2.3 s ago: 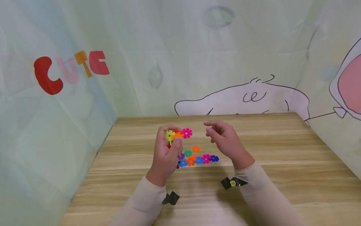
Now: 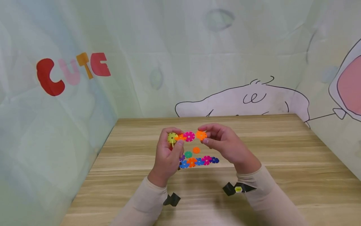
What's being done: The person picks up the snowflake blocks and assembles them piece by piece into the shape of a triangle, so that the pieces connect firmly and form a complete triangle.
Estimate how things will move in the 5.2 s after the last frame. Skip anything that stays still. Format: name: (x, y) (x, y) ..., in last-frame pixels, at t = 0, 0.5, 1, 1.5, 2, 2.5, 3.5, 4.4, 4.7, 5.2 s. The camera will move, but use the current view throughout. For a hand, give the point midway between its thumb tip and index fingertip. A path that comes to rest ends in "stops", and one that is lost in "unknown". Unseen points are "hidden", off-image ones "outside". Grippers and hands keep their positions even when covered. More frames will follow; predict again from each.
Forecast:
orange snowflake block: (201, 135) (201, 137) (202, 139) (200, 139) (194, 134) (194, 134) (196, 135) (195, 135) (196, 136) (197, 137)
orange snowflake block: (196, 150) (196, 150) (196, 150) (196, 150) (196, 150) (197, 152) hidden (205, 132) stops
right hand: (194, 135) (192, 138) (193, 139) (192, 138) (192, 140) (193, 154) (199, 159) (199, 131) (197, 133) (197, 134)

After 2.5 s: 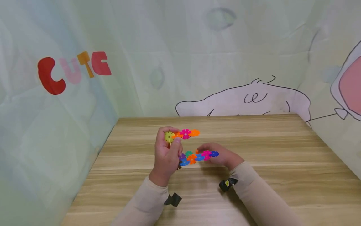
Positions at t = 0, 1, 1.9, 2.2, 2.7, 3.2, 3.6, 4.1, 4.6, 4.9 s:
orange snowflake block: (197, 151) hidden (206, 132) (205, 133) (206, 134) (201, 131) stops
teal snowflake block: (189, 153) (189, 153) (189, 153) (189, 153) (189, 153) (189, 153) (189, 153) (189, 153) (196, 157) (200, 160)
right hand: (194, 154) (200, 159) (199, 131) (198, 132) (198, 134) (201, 124) (192, 147) (185, 159) (190, 159) (194, 160)

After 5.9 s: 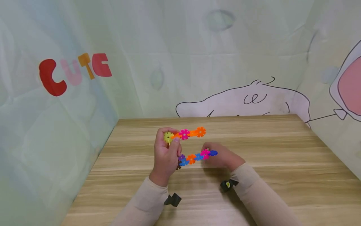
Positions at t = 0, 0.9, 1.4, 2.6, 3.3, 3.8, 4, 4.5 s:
teal snowflake block: (207, 154) (212, 131) (212, 134) (209, 133) (206, 128) stops
purple snowflake block: (182, 158) (182, 158) (182, 158) (182, 158) (182, 158) (182, 158) (186, 160) (198, 165)
right hand: (196, 156) (203, 132) (202, 135) (200, 132) (185, 155) (186, 172) (186, 167) (194, 162)

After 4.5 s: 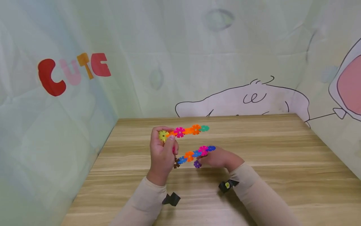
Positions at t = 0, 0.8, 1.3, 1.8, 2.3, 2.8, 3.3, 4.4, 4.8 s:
multicolored snowflake block assembly: (180, 133) (180, 133) (179, 133) (179, 133) (181, 135) (182, 135) (182, 136) (187, 138) (187, 138)
orange snowflake block: (188, 131) (188, 132) (188, 131) (188, 132) (189, 134) (190, 135) (191, 135) (196, 137) (196, 136)
orange snowflake block: (195, 129) (196, 130) (195, 130) (195, 130) (197, 133) (198, 133) (199, 133) (204, 135) (204, 134)
teal snowflake block: (204, 128) (205, 129) (203, 128) (204, 129) (207, 132) (207, 132) (207, 132) (212, 135) (213, 133)
purple snowflake block: (197, 164) (200, 168) (209, 138) (216, 127) (215, 130) (215, 131) (216, 130) (220, 133) (220, 131)
left hand: (166, 132) (166, 132) (165, 131) (166, 132) (168, 133) (169, 134) (170, 135) (173, 138) (172, 138)
right hand: (193, 162) (196, 169) (201, 138) (210, 127) (208, 129) (208, 129) (208, 129) (199, 136) (199, 134)

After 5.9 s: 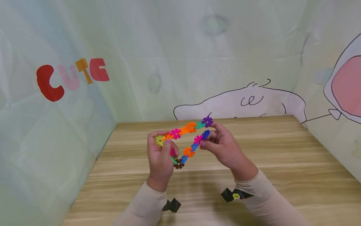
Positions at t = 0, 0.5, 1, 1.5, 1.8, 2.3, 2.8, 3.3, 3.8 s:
multicolored snowflake block assembly: (176, 134) (180, 137) (180, 137) (180, 137) (181, 137) (182, 137) (191, 141) (182, 135) (184, 136)
orange snowflake block: (184, 131) (188, 134) (188, 134) (188, 133) (189, 134) (190, 133) (197, 135) (185, 128) (187, 130)
orange snowflake block: (191, 127) (196, 131) (196, 131) (196, 131) (197, 131) (197, 131) (202, 129) (189, 122) (189, 125)
teal snowflake block: (200, 125) (204, 129) (204, 129) (204, 128) (205, 129) (206, 129) (209, 124) (192, 116) (192, 119)
purple snowflake block: (208, 121) (212, 126) (212, 126) (212, 125) (212, 125) (213, 126) (214, 119) (196, 109) (195, 114)
left hand: (162, 136) (166, 137) (166, 138) (167, 138) (168, 138) (168, 138) (180, 140) (174, 134) (177, 136)
right hand: (194, 134) (195, 131) (197, 128) (197, 127) (197, 127) (198, 127) (206, 120) (197, 138) (197, 145)

